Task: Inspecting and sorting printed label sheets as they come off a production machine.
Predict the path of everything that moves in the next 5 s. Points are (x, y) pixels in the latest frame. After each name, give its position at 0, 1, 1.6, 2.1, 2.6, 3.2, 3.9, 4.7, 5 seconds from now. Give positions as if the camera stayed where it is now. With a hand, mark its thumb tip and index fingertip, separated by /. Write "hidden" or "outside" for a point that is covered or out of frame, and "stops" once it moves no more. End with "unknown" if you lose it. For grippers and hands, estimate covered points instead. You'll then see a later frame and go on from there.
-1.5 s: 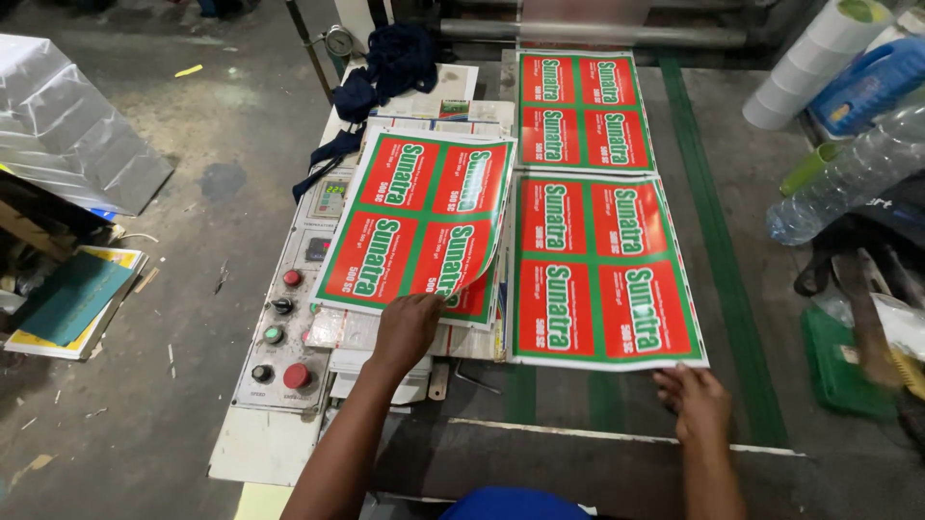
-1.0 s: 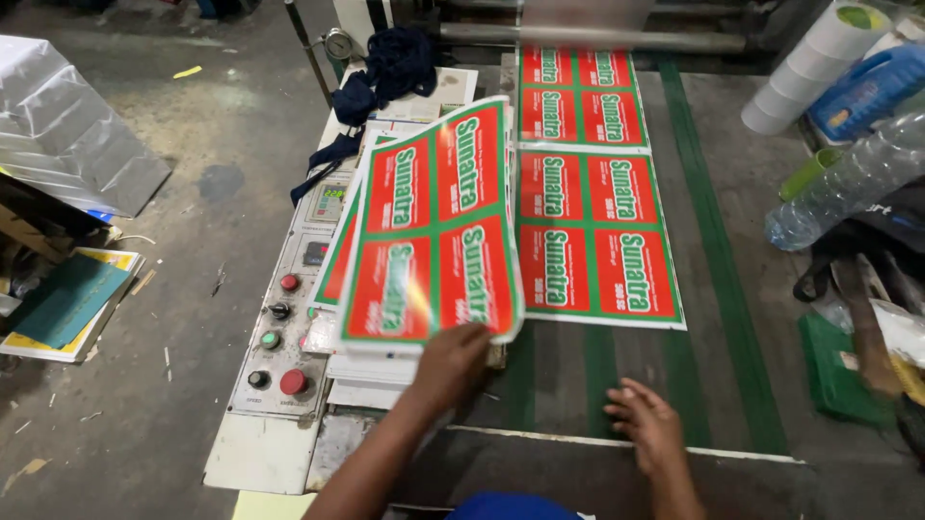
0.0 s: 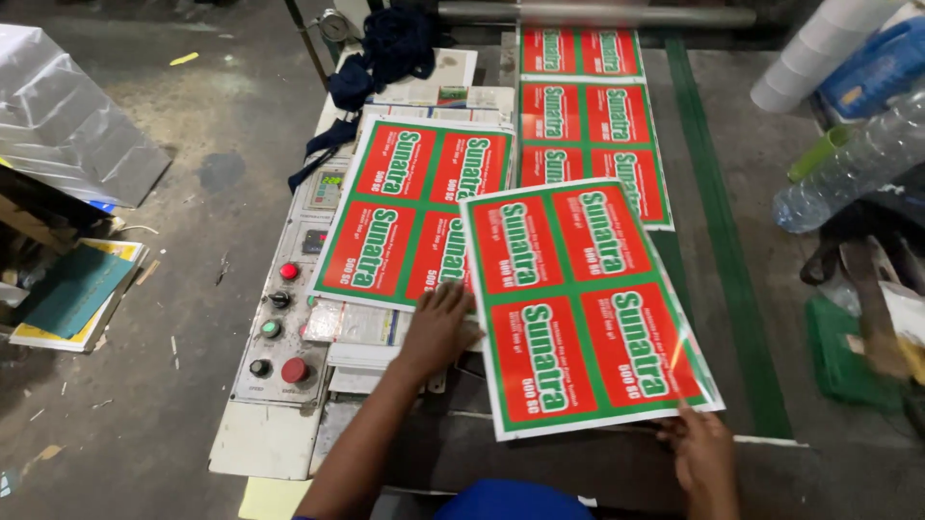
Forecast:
red and green label sheet: (578, 296) (607, 255) (584, 37) stops
red and green label sheet: (416, 209) (425, 229) (476, 289) (535, 294) (614, 307) (615, 292) (600, 207) (644, 33) (644, 33)
red and green label sheet: hidden hidden (420, 195) (420, 195) (420, 195) (420, 195) (441, 181) (472, 290) (509, 298)
left hand: (480, 333)/(469, 296) (450, 316)/(451, 307) (544, 377)/(540, 368) (526, 370)/(522, 354) (452, 329)/(445, 302) (428, 303)/(434, 290) (429, 309)/(428, 306) (549, 392)/(550, 376) (505, 356)/(503, 347)
right hand: (683, 405)/(676, 401) (667, 343)/(662, 338) (584, 390)/(575, 375) (613, 385)/(606, 378) (697, 418)/(692, 413) (684, 407)/(678, 403) (665, 298)/(661, 293) (561, 371)/(547, 370) (607, 369)/(603, 362)

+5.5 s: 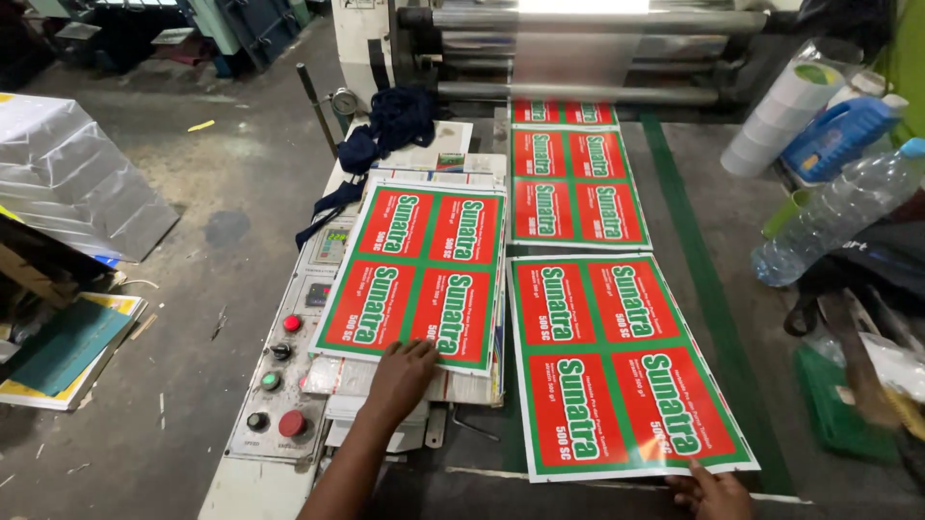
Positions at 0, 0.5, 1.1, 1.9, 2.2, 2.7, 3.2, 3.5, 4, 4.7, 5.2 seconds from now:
red and green label sheet: (614, 354) (611, 301) (592, 136) stops
red and green label sheet: (416, 269) (460, 259) (500, 266) (583, 336) (633, 345) (632, 314) (630, 239) stops
red and green label sheet: hidden hidden (422, 266) (422, 266) (422, 266) (428, 268) (457, 300) (497, 331) (565, 351) (623, 359) (611, 319)
red and green label sheet: hidden hidden hidden hidden hidden hidden (467, 207) (467, 207) (467, 207) (480, 257) (497, 285)
left hand: (430, 368)/(433, 353) (437, 360)/(437, 355) (467, 393)/(467, 376) (463, 373)/(455, 351) (433, 377)/(429, 349) (428, 356)/(428, 349) (468, 406)/(468, 393) (545, 454)/(545, 433) (473, 368)/(467, 350) (436, 357)/(434, 351) (458, 389)/(457, 383)
right hand: (692, 461)/(691, 449) (648, 407)/(646, 398) (615, 389)/(610, 382) (650, 447)/(646, 439) (698, 474)/(697, 465) (660, 431)/(658, 423) (648, 414)/(640, 402) (570, 442)/(559, 438) (647, 457)/(643, 451) (695, 489)/(695, 479) (663, 422)/(659, 417)

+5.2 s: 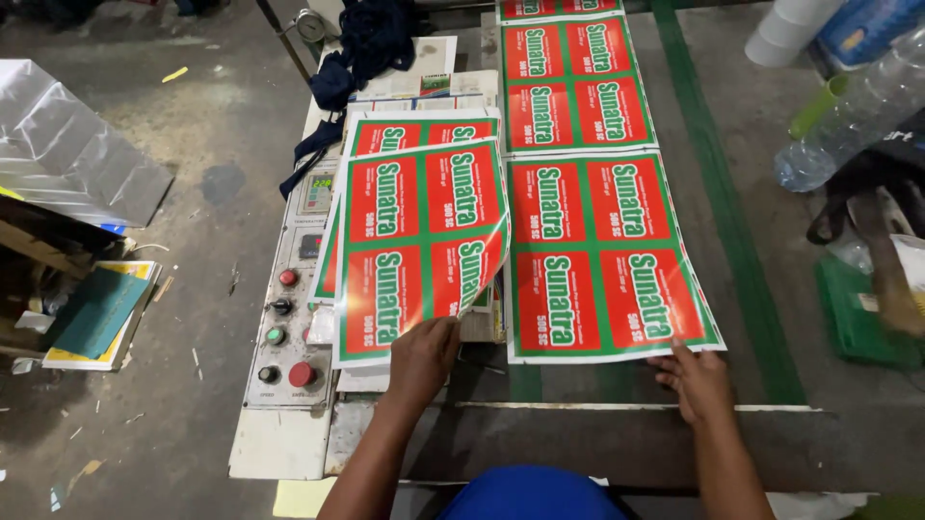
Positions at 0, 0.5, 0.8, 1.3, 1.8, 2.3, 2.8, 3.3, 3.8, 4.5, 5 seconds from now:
red and green label sheet: (607, 250) (576, 122) (576, 122) (576, 122) (576, 122) (576, 122) (576, 122) (576, 122) (576, 122) hidden hidden
red and green label sheet: (422, 246) (478, 286) (497, 294) (610, 289) (619, 297) (609, 269) (558, 40) stops
red and green label sheet: (397, 140) (397, 140) (397, 140) (397, 140) (416, 223) (413, 238) (364, 313) (501, 287) (606, 297) (622, 279) (606, 228)
red and green label sheet: hidden hidden hidden hidden hidden hidden (339, 218) (339, 218) (339, 218) (421, 221) (429, 221)
left hand: (455, 331)/(454, 325) (549, 382)/(549, 363) (545, 379)/(543, 359) (460, 332)/(435, 285) (428, 330)/(434, 316) (427, 312)/(425, 304) (533, 384)/(538, 353) (391, 297)/(391, 290) (332, 294)/(307, 295) (320, 295)/(299, 302) (432, 377)/(419, 326)
right hand: (676, 341)/(673, 335) (585, 384)/(575, 371) (611, 376)/(604, 366) (702, 396)/(697, 387) (711, 413)/(706, 406) (684, 364)/(682, 355) (619, 377)/(610, 362) (654, 369)/(650, 361) (721, 425)/(719, 414) (705, 421)/(700, 413) (675, 355)/(672, 349)

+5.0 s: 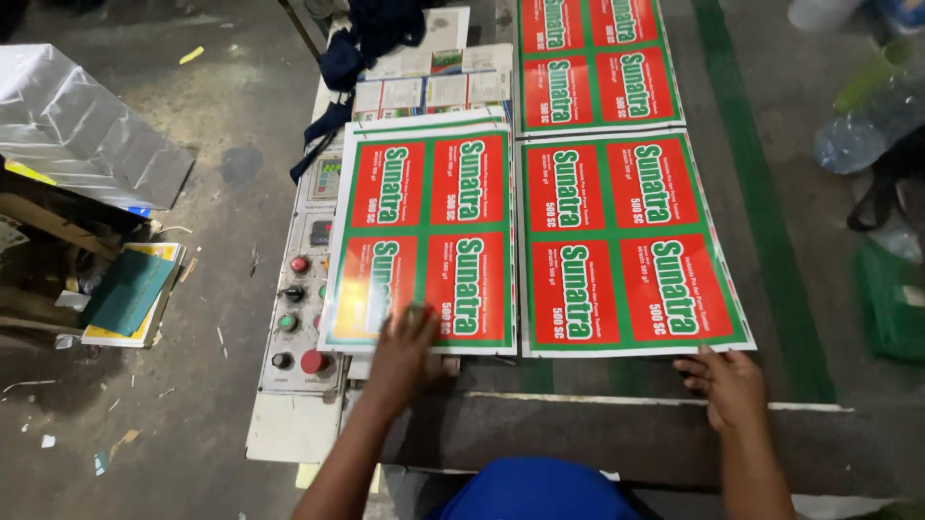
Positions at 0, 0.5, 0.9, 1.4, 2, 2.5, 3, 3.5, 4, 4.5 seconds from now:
red and green label sheet: (629, 238) (556, 19) stops
red and green label sheet: (423, 238) (412, 231) (444, 223) (535, 260) (644, 275) (620, 234) (596, 11) stops
red and green label sheet: hidden hidden hidden (411, 237) (421, 227) (427, 236) (494, 276) (576, 286) (650, 298) (633, 283)
red and green label sheet: hidden hidden hidden hidden hidden hidden (375, 217) (375, 217) (403, 225) (411, 228)
left hand: (449, 365)/(436, 313) (421, 335)/(424, 334) (495, 357)/(502, 334) (508, 354)/(510, 329) (439, 324)/(440, 309) (448, 322)/(450, 302) (559, 376)/(561, 357) (481, 326)/(469, 292) (444, 311)/(445, 312) (454, 322)/(451, 315)
right hand: (703, 347)/(700, 340) (690, 333)/(684, 321) (590, 360)/(581, 343) (653, 363)/(648, 355) (732, 390)/(730, 382) (703, 342)/(696, 338) (596, 372)/(587, 363) (677, 367)/(678, 358) (740, 401)/(746, 385) (714, 394)/(718, 381)

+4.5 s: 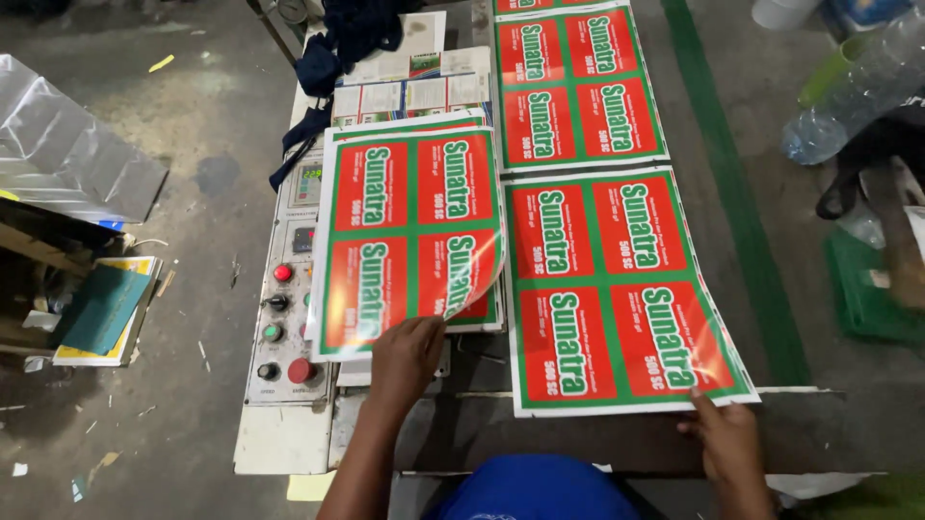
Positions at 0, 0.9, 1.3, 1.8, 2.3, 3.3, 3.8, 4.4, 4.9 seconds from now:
red and green label sheet: (619, 286) (534, 25) (534, 25) (534, 25) (534, 25) (534, 25) (534, 25) (534, 25) hidden
red and green label sheet: (412, 238) (495, 288) (537, 293) (623, 292) (626, 294) outside stops
red and green label sheet: hidden (401, 219) (401, 219) (401, 219) (415, 236) (442, 301) (539, 288) (620, 305) (615, 290)
red and green label sheet: hidden hidden hidden hidden hidden (344, 220) (344, 220) (389, 228) (416, 238)
left hand: (442, 329)/(440, 322) (565, 387)/(564, 370) (502, 352)/(502, 334) (450, 337)/(445, 313) (445, 329)/(442, 327) (551, 374)/(548, 363) (477, 335)/(475, 317) (433, 316)/(434, 316) (449, 334)/(446, 332)
right hand: (695, 392)/(699, 379) (582, 387)/(572, 372) (633, 378)/(626, 370) (708, 402)/(703, 392) (713, 415)/(710, 406) (605, 381)/(594, 366) (653, 370)/(651, 354) (721, 413)/(724, 394) (706, 419)/(704, 409)

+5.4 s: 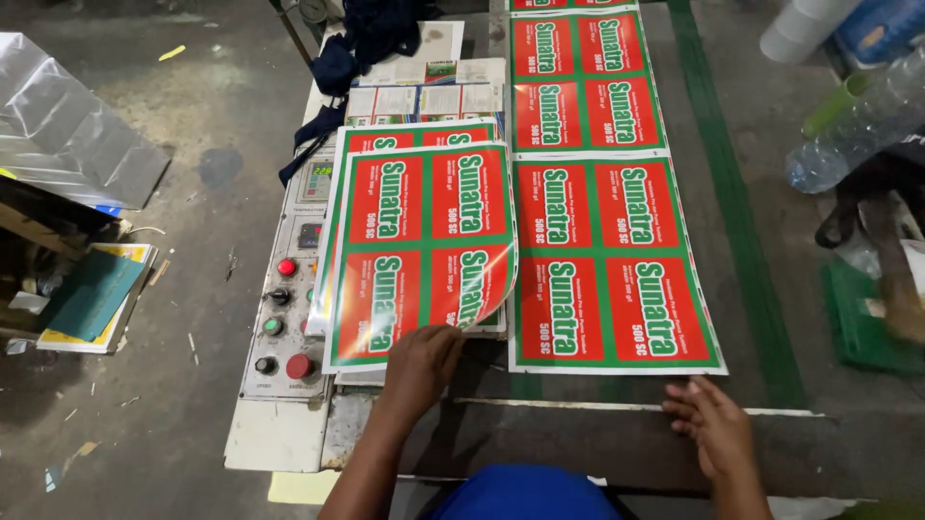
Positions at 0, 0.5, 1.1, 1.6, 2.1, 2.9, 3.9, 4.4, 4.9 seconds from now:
red and green label sheet: (422, 253) (494, 302) (562, 298) (594, 301) (620, 304) (850, 74) stops
red and green label sheet: hidden (387, 212) (387, 212) (379, 225) (376, 225) (475, 266) (635, 328) (614, 305) (668, 284)
red and green label sheet: hidden hidden hidden hidden hidden (394, 194) (394, 194) (394, 194) (407, 220)
left hand: (460, 344)/(458, 337) (574, 404)/(568, 390) (455, 336)/(440, 301) (439, 321)/(442, 319) (445, 330)/(441, 329) (500, 367)/(501, 358) (421, 328)/(403, 288) (373, 333)/(376, 302) (378, 333)/(385, 314)
right hand: (693, 388)/(686, 378) (590, 396)/(580, 384) (680, 395)/(674, 386) unknown

